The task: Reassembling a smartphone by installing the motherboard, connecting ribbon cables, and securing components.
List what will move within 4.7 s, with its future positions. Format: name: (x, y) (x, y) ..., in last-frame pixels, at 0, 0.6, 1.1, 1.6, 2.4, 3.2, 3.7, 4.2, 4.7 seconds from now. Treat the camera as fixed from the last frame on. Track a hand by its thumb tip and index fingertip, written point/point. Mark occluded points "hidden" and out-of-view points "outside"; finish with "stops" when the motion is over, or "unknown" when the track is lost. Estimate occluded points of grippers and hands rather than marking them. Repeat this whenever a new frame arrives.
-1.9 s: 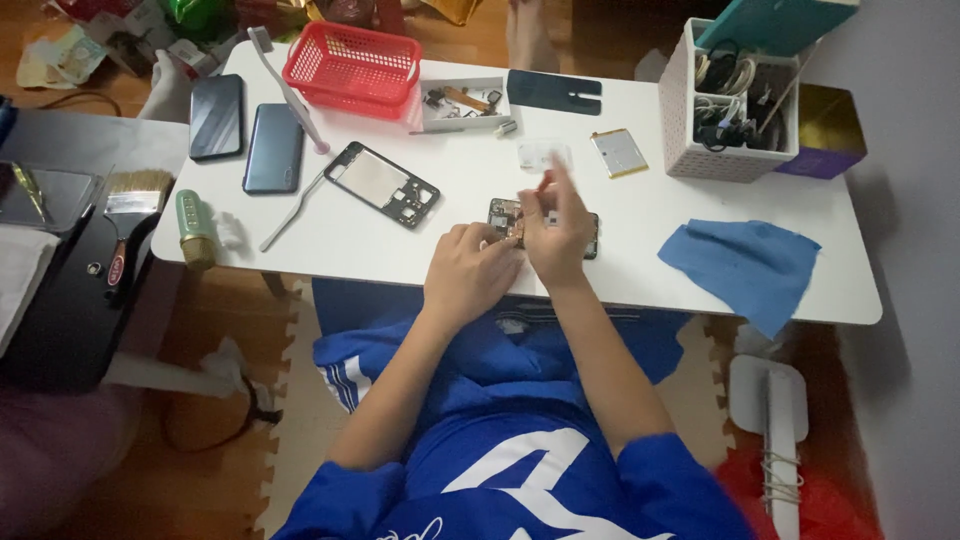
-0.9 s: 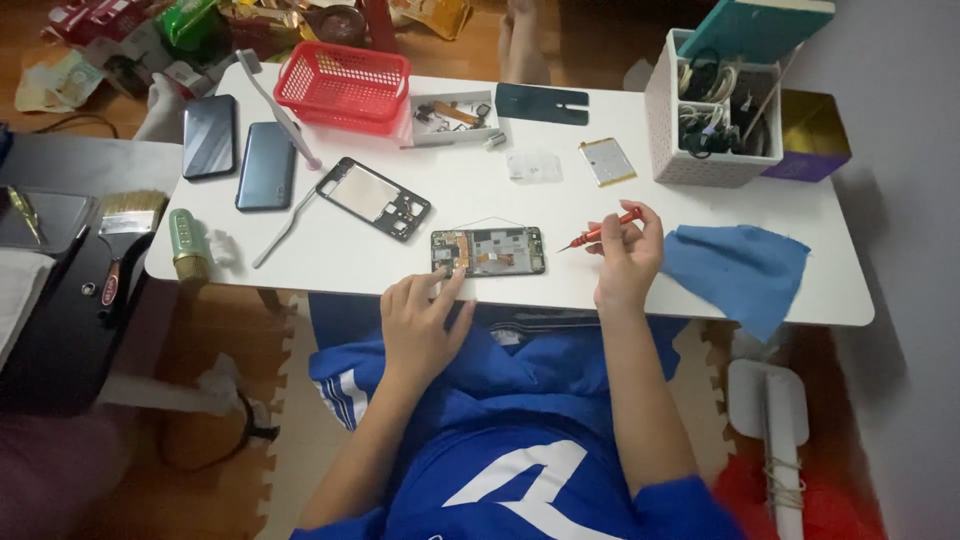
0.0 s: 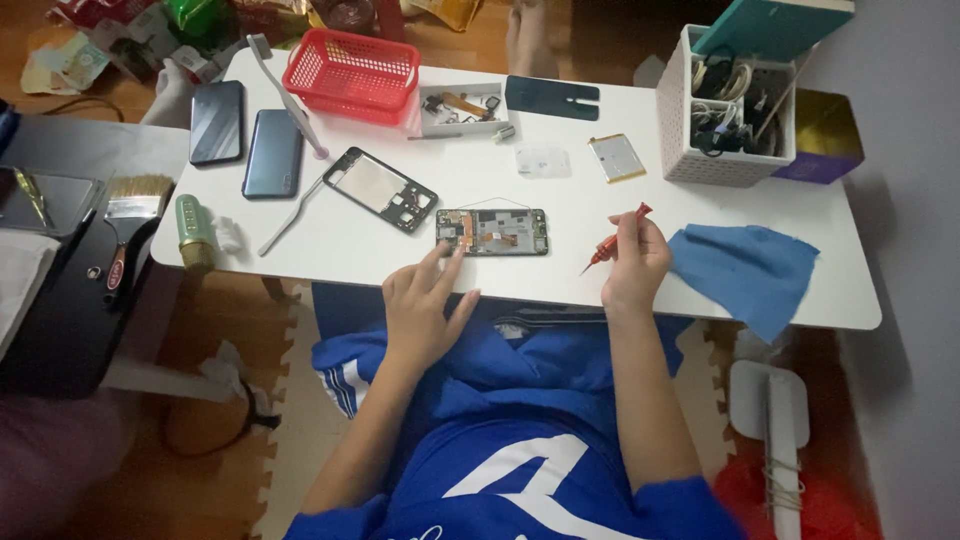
red precision screwdriver: (617, 239) (613, 228) (484, 257) (481, 261) (480, 260) (545, 233) (583, 224) (584, 223) (590, 231)
left hand: (478, 292)/(462, 249) (480, 267)/(468, 236) (467, 265)/(464, 242) (466, 267)/(465, 243) (467, 269)/(469, 243) (475, 270)/(483, 234) (474, 269)/(476, 242) (470, 255)/(469, 246) (472, 265)/(465, 257)
right hand: (628, 214)/(612, 218) (603, 225)/(588, 233) (495, 264)/(477, 241) (493, 268)/(475, 243) (486, 261)/(470, 245) (535, 226)/(525, 224) (566, 228)/(553, 217) (567, 229)/(554, 217) (594, 239)/(596, 213)

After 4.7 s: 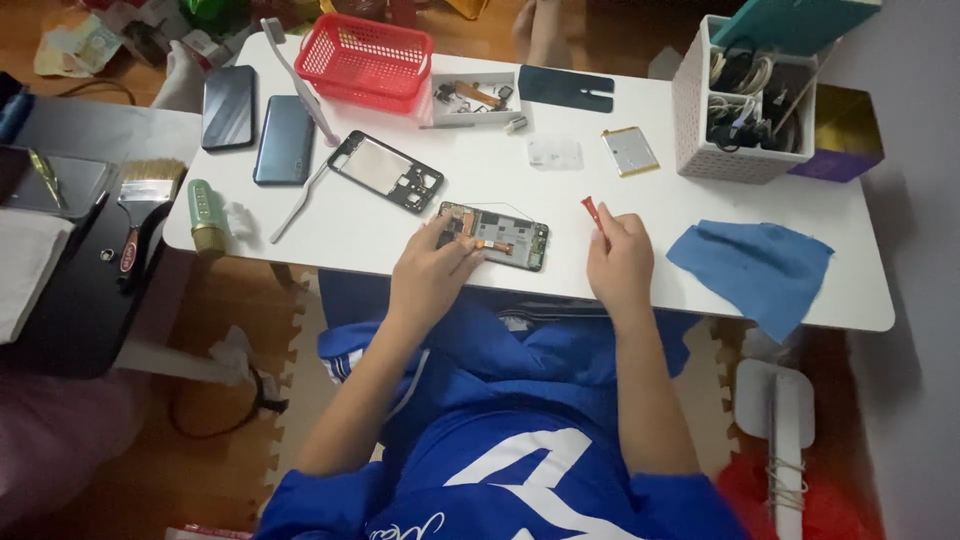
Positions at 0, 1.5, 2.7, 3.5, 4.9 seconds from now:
open smartphone chassis with motherboard: (492, 237) (525, 218) (523, 226) stops
left hand: (479, 254)/(472, 246) (505, 252)/(509, 224) (506, 255)/(505, 230) stops
right hand: (602, 231)/(605, 205) (532, 246)/(521, 227) (515, 249)/(508, 243) (519, 231)/(510, 228) (523, 233)/(512, 236)

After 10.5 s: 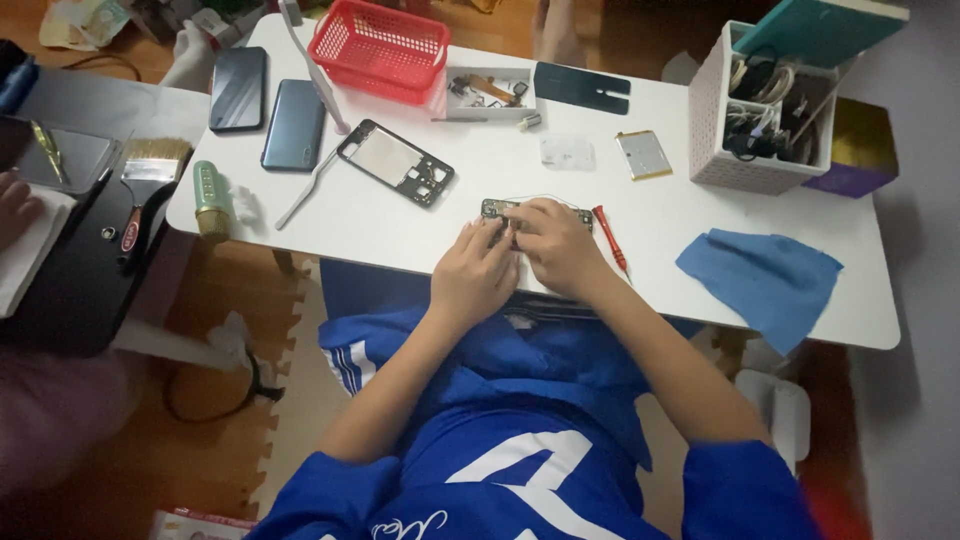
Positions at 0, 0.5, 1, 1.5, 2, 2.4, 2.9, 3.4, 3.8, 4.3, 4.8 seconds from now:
red precision screwdriver: (610, 241) (610, 241) (610, 241) (632, 240) (651, 229) stops
orange ribbon flex cable: (492, 90) (492, 90) (492, 90) (492, 90) (509, 89) (506, 94) (510, 43) (570, 154) (568, 210) (545, 232) (542, 226)
left hand: (516, 257)/(511, 233) (514, 257)/(512, 235) (513, 256)/(512, 232) (505, 199)/(505, 161) (486, 89)/(508, 81) (493, 97)/(486, 95) (495, 43)/(495, 55) (559, 157)/(566, 150) (545, 211)/(554, 197) (487, 207)/(492, 198) (495, 210)/(487, 195)
right hand: (526, 238)/(520, 246) (531, 234)/(520, 242) (548, 226)/(524, 224) (621, 248)/(630, 227) (633, 240)/(639, 220) (633, 240)/(640, 223) (636, 243)/(640, 224) (620, 220)/(634, 188) (581, 209)/(573, 205) (589, 223)/(587, 214) (593, 218)/(596, 205)

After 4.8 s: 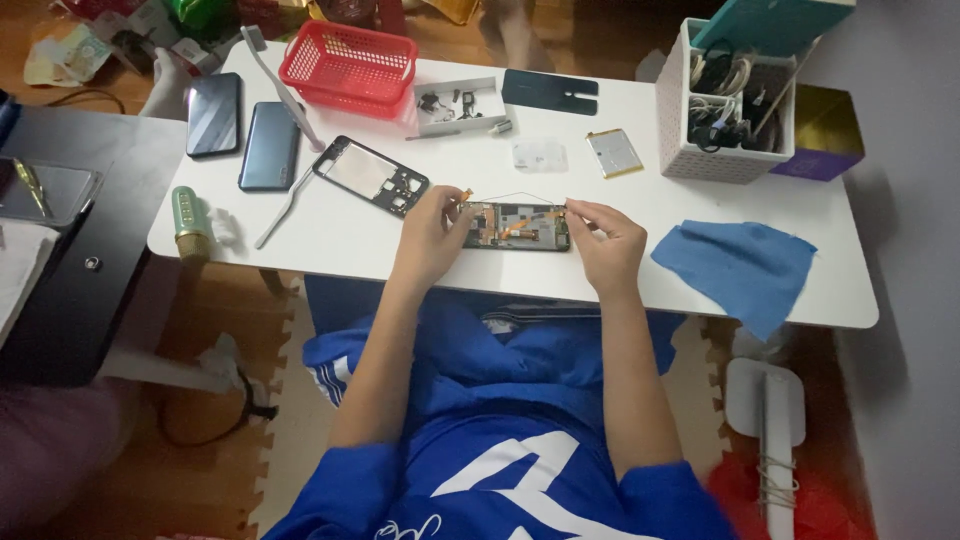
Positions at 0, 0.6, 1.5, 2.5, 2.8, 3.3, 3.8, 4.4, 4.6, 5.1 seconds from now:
left hand: (471, 212)/(463, 198) (485, 214)/(470, 207) (495, 223)/(473, 212) (480, 214)/(466, 200) (473, 213)/(467, 200) stops
right hand: (568, 213)/(569, 201) (562, 214)/(563, 204) (568, 222)/(561, 213) (606, 224)/(601, 202) (530, 236)/(520, 220) (509, 241)/(498, 227) (498, 233)/(494, 232) (496, 240)/(499, 240) (496, 236)/(497, 235) (510, 212)/(529, 189)

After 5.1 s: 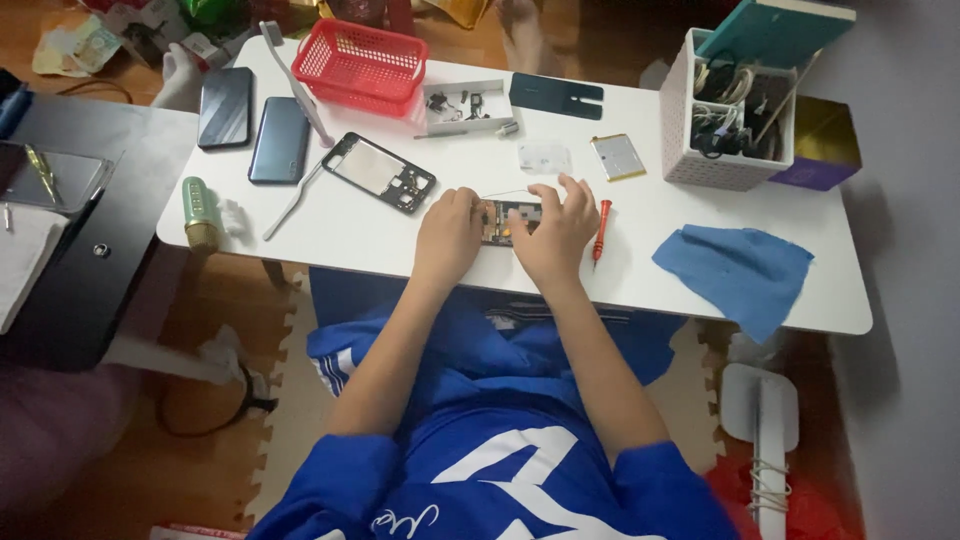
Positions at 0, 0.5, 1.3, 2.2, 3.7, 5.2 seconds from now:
left hand: (476, 213)/(472, 207) (473, 217)/(472, 208) (478, 215)/(475, 209) (488, 223)/(489, 211) (502, 226)/(507, 198) (485, 212)/(493, 200)
right hand: (514, 213)/(533, 191) (501, 216)/(529, 183) (516, 201)/(518, 178) (534, 202)/(529, 203) (510, 216)/(513, 225) (519, 201)/(525, 209)

